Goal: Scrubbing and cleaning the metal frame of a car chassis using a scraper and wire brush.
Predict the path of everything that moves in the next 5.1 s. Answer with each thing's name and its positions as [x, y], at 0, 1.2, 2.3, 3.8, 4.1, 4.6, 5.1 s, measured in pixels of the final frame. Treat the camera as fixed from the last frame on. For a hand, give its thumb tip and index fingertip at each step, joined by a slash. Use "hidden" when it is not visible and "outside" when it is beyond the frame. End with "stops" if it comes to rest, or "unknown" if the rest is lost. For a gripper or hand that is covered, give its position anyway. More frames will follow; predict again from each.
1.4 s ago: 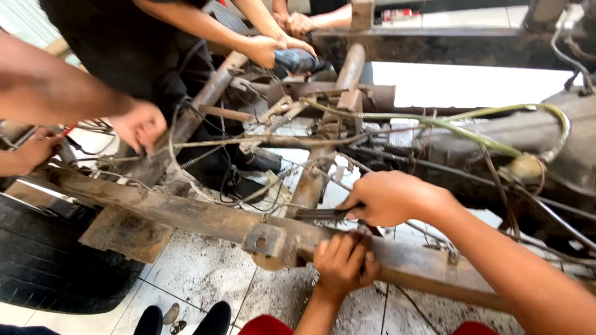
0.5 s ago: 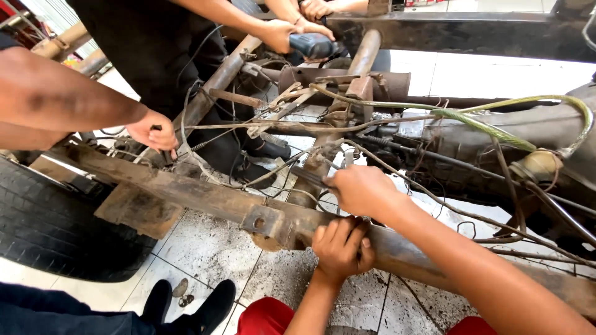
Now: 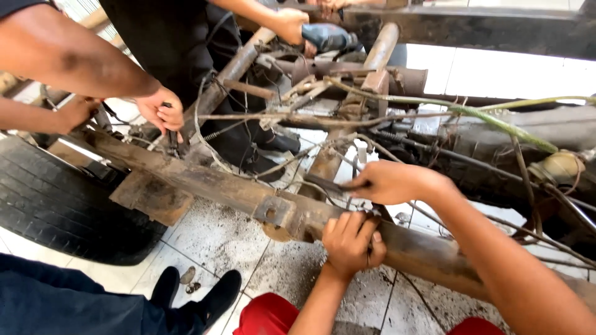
black wire brush: [346, 189] [359, 183] [351, 176] [376, 126] [432, 207] [424, 226] [385, 186]
left hand: [375, 229]/[374, 214] [376, 224]/[371, 217] [389, 230]/[381, 212] [382, 204]/[364, 208] [364, 195]/[362, 201] [357, 233]/[353, 216] [366, 229]/[364, 205]
right hand: [352, 197]/[339, 190] [365, 190]/[357, 180] [365, 188]/[359, 173] [390, 145]/[380, 119] [445, 230]/[456, 232] [443, 230]/[434, 215] [400, 209]/[398, 202]

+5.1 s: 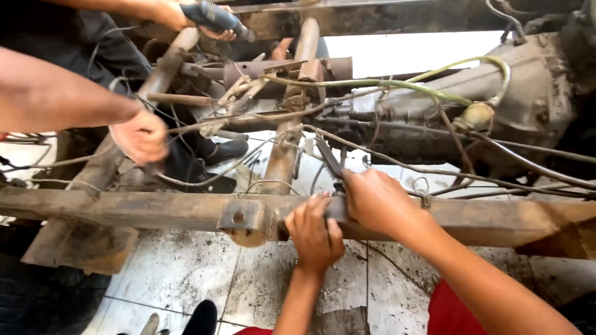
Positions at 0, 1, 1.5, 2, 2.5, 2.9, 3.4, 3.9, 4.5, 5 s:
black wire brush: [342, 175] [385, 167] [390, 163] [345, 161] [351, 157] [371, 155] [378, 162] [349, 154] [365, 161] [374, 160]
left hand: [332, 222]/[325, 199] [289, 210]/[277, 200] [280, 209]/[270, 202] [277, 207]/[266, 201] [278, 209]/[265, 207] [278, 210]/[258, 210] [273, 214]/[255, 219] [271, 209]/[253, 215] [269, 209]/[255, 217] [177, 214]/[182, 211]
right hand: [360, 195]/[357, 189] [399, 182]/[388, 172] [334, 131]/[360, 152] [307, 149]/[330, 158] [335, 119]/[354, 138] [356, 116]/[377, 137] [361, 119]/[377, 143] [307, 138]/[319, 149] [324, 148]/[349, 155] [375, 121]/[393, 152]

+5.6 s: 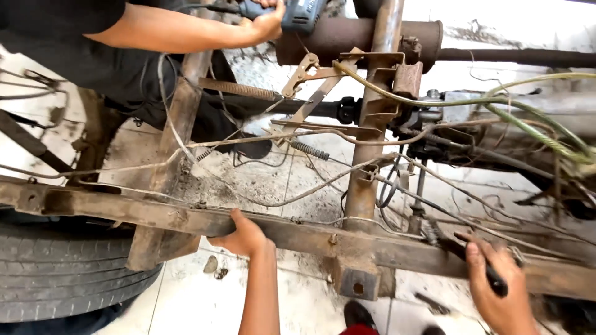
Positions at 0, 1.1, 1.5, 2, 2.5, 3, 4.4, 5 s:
black wire brush: [466, 255] [274, 196] [287, 216] [364, 265] [388, 278] [346, 272] [378, 274] [359, 256]
left hand: [234, 209]/[209, 235] [209, 245]/[213, 249] [204, 247]/[209, 250] [203, 237]/[212, 255] [201, 249]/[207, 262] [205, 250]/[215, 259] [203, 254]/[216, 262] [199, 248]/[209, 256]
right hand: [470, 250]/[472, 241] [264, 203]/[259, 204] [279, 223]/[268, 218] [389, 282]/[369, 268] [402, 284]/[388, 269] [374, 284]/[358, 269] [390, 281]/[373, 259] [369, 264]/[360, 250]

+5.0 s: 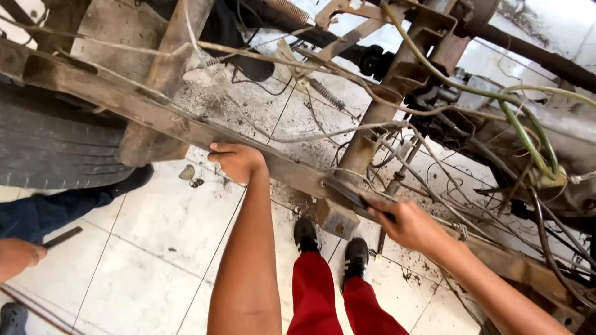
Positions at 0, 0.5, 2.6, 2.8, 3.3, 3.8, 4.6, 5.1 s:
black wire brush: [363, 203] [329, 198] [308, 161] [336, 197] [382, 231] [378, 189] [338, 163] [394, 186]
left hand: [216, 146]/[220, 157] [217, 144]/[215, 152] [233, 294]/[234, 280] [227, 215]/[230, 205] [205, 144]/[216, 156] [202, 140]/[220, 154] [198, 144]/[212, 156] [194, 143]/[207, 157]
right hand: [372, 212]/[364, 199] [337, 207]/[333, 197] [319, 163]/[303, 148] [347, 192]/[326, 182] [390, 243]/[384, 219] [382, 198]/[377, 178] [354, 159]/[355, 161] [399, 198]/[387, 186]

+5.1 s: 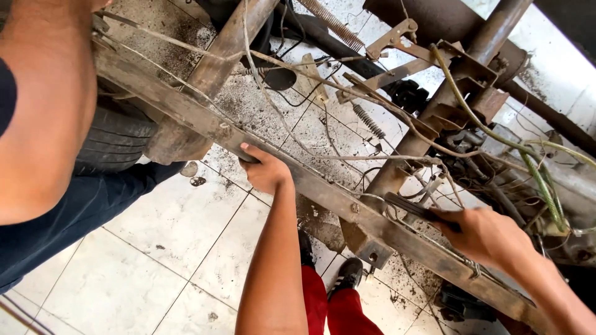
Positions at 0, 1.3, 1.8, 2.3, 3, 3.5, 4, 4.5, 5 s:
black wire brush: [428, 215] [369, 204] [367, 203] [370, 208] [383, 217] [384, 201] [458, 323] outside outside
left hand: [242, 143]/[244, 156] [238, 143]/[243, 155] [234, 142]/[237, 152] [307, 168]/[264, 181] [303, 172]/[261, 182] [302, 167]/[254, 177] [298, 162]/[290, 164] [307, 158]/[295, 150] [480, 300]/[479, 278]
right hand: [434, 228]/[419, 213] [387, 213]/[394, 226] [379, 208]/[388, 221] [384, 218]/[384, 228] [390, 232]/[394, 239] [392, 216]/[389, 208] outside outside outside

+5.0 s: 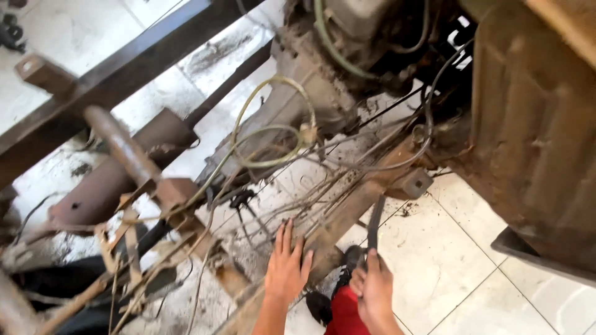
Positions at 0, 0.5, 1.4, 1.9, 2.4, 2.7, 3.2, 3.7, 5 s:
black wire brush: [372, 237] [357, 209] [361, 191] [377, 199] [405, 243] [405, 229] [421, 221] [397, 258] [356, 233]
right hand: [371, 246]/[363, 252] [359, 211]/[346, 215] [363, 198]/[350, 200] [381, 210]/[371, 222] [401, 263]/[394, 263] [412, 246]/[419, 231] [425, 229]/[428, 220] [408, 269]/[407, 269] [376, 246]/[377, 237]

